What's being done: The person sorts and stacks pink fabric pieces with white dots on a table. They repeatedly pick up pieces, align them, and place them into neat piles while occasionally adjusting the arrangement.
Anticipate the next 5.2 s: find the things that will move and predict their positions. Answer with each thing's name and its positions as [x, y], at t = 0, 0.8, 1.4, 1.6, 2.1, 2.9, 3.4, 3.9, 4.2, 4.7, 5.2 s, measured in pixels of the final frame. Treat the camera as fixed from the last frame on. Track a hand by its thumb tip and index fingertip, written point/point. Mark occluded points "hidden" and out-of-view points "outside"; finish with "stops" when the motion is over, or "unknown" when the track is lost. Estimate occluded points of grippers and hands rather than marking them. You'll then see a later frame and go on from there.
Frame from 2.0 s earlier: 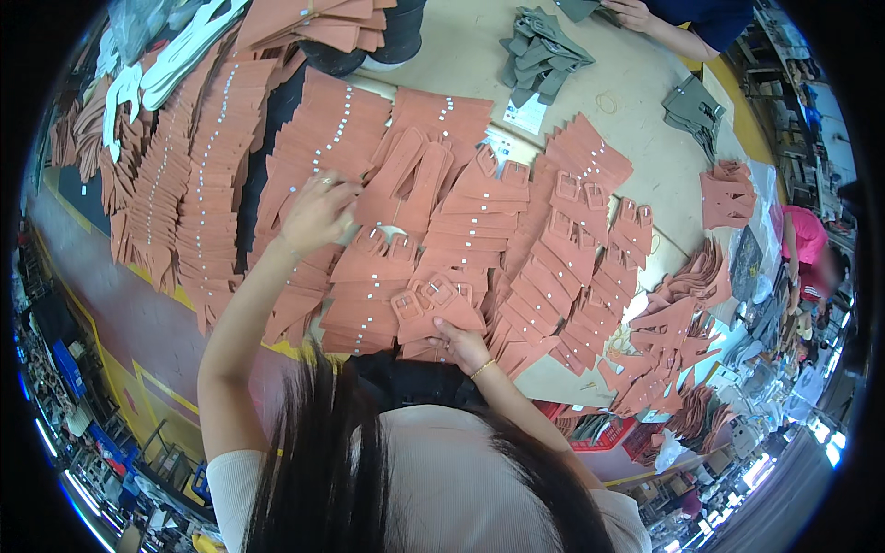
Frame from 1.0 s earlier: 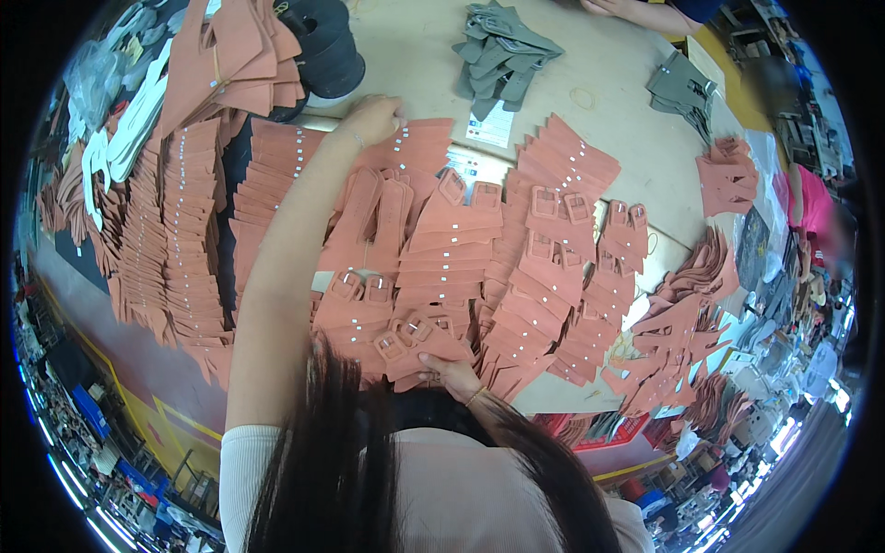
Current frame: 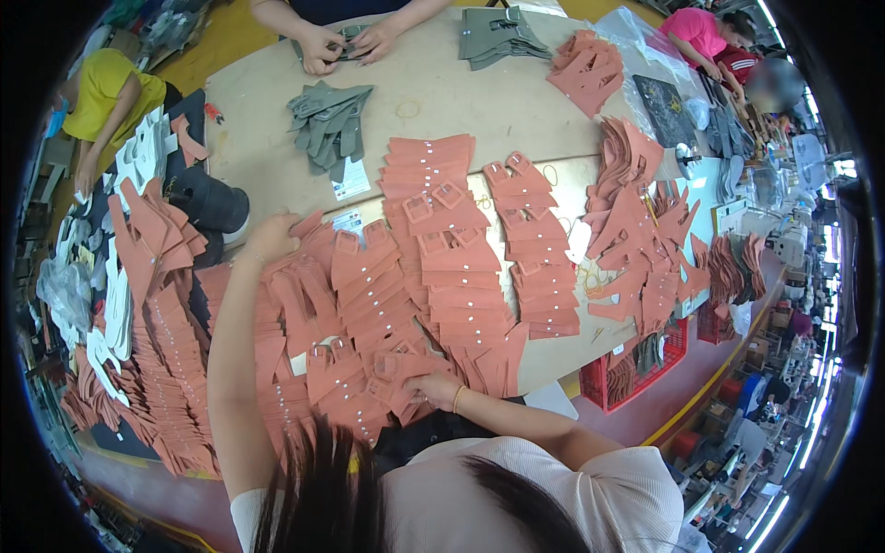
pink buckle pieces, first set: [405, 379] [392, 367] [414, 265] [455, 237] [548, 108] [548, 122] stops
pink strap piece: [299, 228] [285, 155] [372, 214] [398, 211] [535, 100] hidden hidden hidden hidden hidden hidden
left hand: [295, 238]/[299, 223] [264, 173]/[266, 159] [386, 280]/[374, 260] [429, 272]/[419, 246] [347, 284]/[337, 267] [353, 345]/[352, 333] [338, 339]/[344, 329] [323, 285]/[331, 281] [324, 284]/[332, 281] [328, 284]/[336, 278] [330, 281]/[340, 275]
right hand: [404, 384]/[401, 385] [398, 383]/[391, 370] [412, 284]/[408, 272] [458, 253]/[473, 227] [544, 121]/[567, 127] [475, 224]/[473, 202] [458, 284]/[459, 254] [470, 344]/[470, 311] [473, 361]/[472, 328] unknown

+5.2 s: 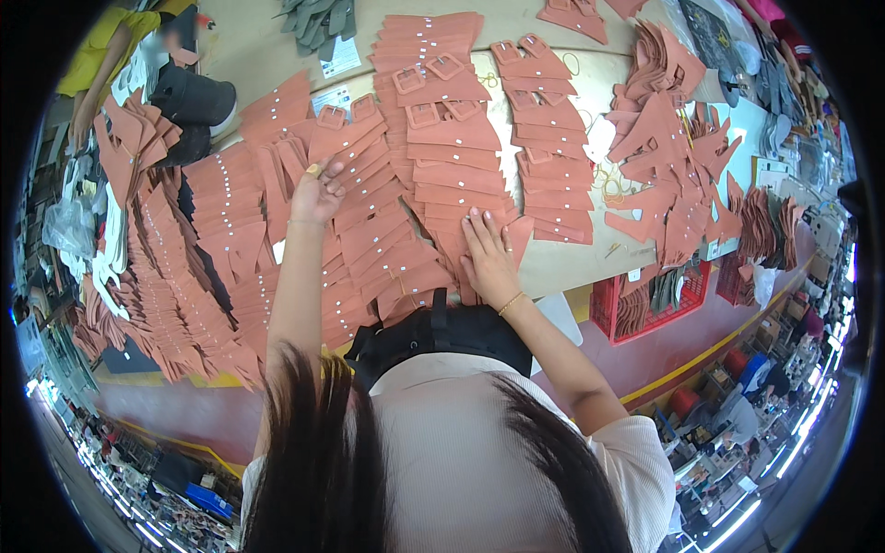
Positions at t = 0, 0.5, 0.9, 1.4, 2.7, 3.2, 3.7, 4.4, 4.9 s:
pink buckle pieces, second set: [344, 127] [344, 127] [344, 126] [341, 131] [344, 197] [355, 215] [377, 246] stops
left hand: [317, 163]/[329, 157] [321, 159]/[333, 152] [320, 156]/[333, 151] [317, 147]/[327, 145] [355, 200]/[352, 190] [370, 221]/[367, 211] [334, 319]/[324, 309] [291, 329]/[274, 312] [287, 330]/[271, 310]
right hand: [466, 258]/[468, 219] [467, 271]/[468, 233] [471, 276]/[472, 247] [470, 262]/[471, 235] [374, 229]/[368, 225] [381, 230]/[368, 237] [381, 245]/[379, 227] [392, 256]/[390, 245] [391, 257]/[389, 244]

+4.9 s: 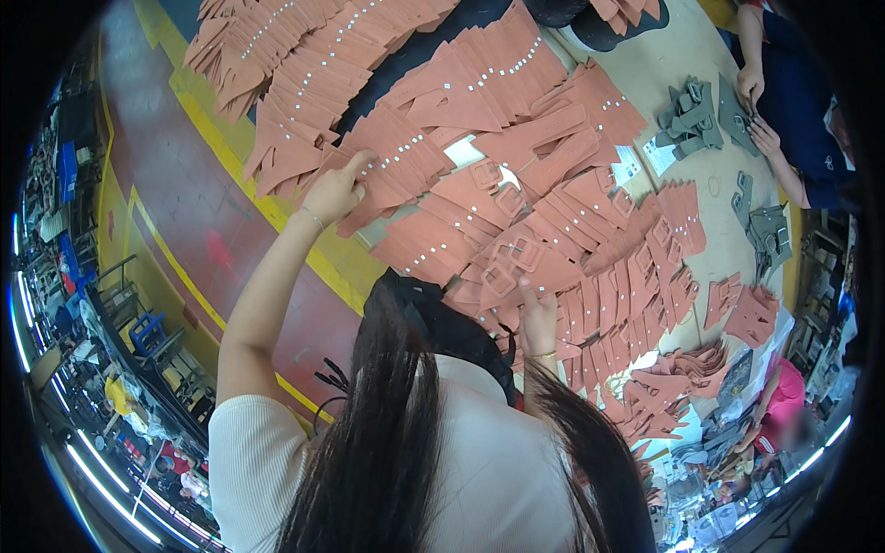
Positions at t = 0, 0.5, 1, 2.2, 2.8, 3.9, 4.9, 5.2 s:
pink buckle pieces, second set: [524, 268] [525, 269] [524, 268] [539, 270] [541, 269] [541, 267] [538, 166] [500, 118]
left hand: [359, 187]/[371, 157] [356, 187]/[370, 156] [361, 178]/[368, 153] [438, 91]/[463, 71] [439, 86]/[460, 67] [451, 66]/[478, 46] [477, 63]/[482, 61] [479, 61]/[494, 60]
right hand: [523, 279]/[524, 266] [524, 280]/[525, 267] [524, 279]/[524, 267] [536, 277]/[537, 266] [537, 277]/[538, 266] [541, 275]/[538, 267] [546, 180]/[553, 183] [510, 116]/[508, 112]

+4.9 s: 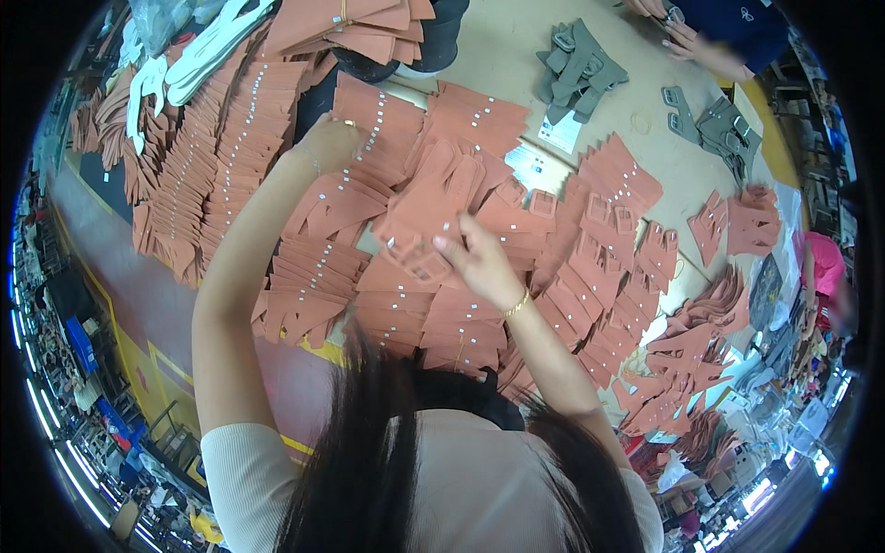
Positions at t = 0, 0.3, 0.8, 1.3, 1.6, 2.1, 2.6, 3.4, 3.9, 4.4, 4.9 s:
pink buckle pieces, second set: [419, 235] [372, 206] [343, 195] [414, 155] [486, 153] [604, 265] [721, 231] [711, 231] stops
pink strap piece: [362, 159] [361, 154] [343, 155] [363, 116] [398, 96] [559, 200] [739, 214] hidden hidden hidden hidden
left hand: [346, 150]/[350, 144] [341, 152]/[355, 142] [326, 158]/[337, 143] [337, 150]/[337, 110] [379, 107]/[412, 104] [477, 169]/[506, 172] [377, 187]/[388, 187] [381, 240]/[393, 233] [432, 240]/[439, 237] [441, 242]/[450, 243] [449, 265]/[459, 270]
right hand: [434, 242]/[447, 236] [380, 197]/[382, 190] [347, 179]/[344, 170] [422, 153]/[417, 144] [521, 142]/[512, 117] [619, 264]/[618, 259] [713, 240]/[720, 243] [619, 240]/[630, 237] [608, 240]/[632, 239] stops

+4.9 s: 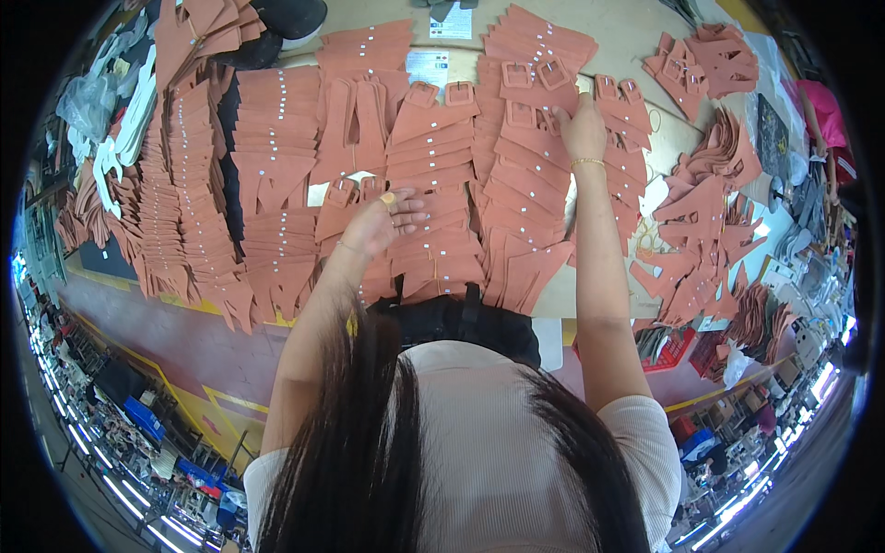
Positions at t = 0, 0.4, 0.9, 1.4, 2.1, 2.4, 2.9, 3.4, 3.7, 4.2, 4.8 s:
pink buckle pieces, third set: [538, 86] [537, 81] [429, 166] [429, 202] [433, 224] [443, 234] stops
left hand: [395, 189]/[412, 192] [390, 191]/[396, 195] [404, 195]/[410, 186] [413, 213]/[416, 205] [415, 257]/[406, 238] [382, 237]/[381, 224] [352, 191]/[356, 184] [291, 221]/[293, 211] [261, 226]/[259, 208] [267, 202]/[271, 168] [268, 188]/[268, 157]
right hand: [556, 109]/[577, 101] [566, 93]/[574, 93] [472, 173]/[463, 170] [464, 198]/[465, 198] [448, 223]/[440, 212] [456, 231]/[452, 228] [457, 235]/[453, 230] [458, 231]/[453, 227] stops

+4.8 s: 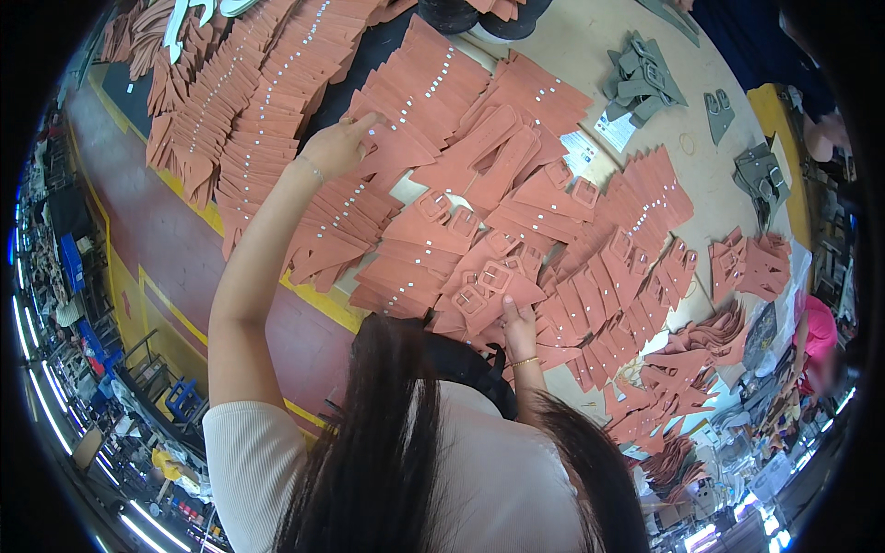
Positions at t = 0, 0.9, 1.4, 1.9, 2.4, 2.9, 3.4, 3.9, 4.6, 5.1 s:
pink buckle pieces, third set: [492, 290] [493, 291] [492, 289] [501, 283] [502, 286] [502, 287] [501, 286] [498, 287] [358, 270] [349, 237]
left hand: [357, 146]/[378, 116] [365, 131]/[388, 79] [343, 157]/[343, 96] [289, 229]/[283, 187] [302, 246]/[307, 220] [306, 232]/[313, 207] [313, 228]/[327, 198] [318, 230]/[336, 205] [333, 221]/[345, 205] [329, 232]/[333, 217]
right hand: [507, 294]/[500, 286] [507, 295]/[500, 288] [509, 294]/[502, 285] [513, 291]/[511, 283] [516, 289]/[512, 283] [516, 291]/[512, 284] [515, 290]/[513, 283] [506, 296]/[513, 282] [373, 269]/[366, 260] [354, 221]/[353, 210]

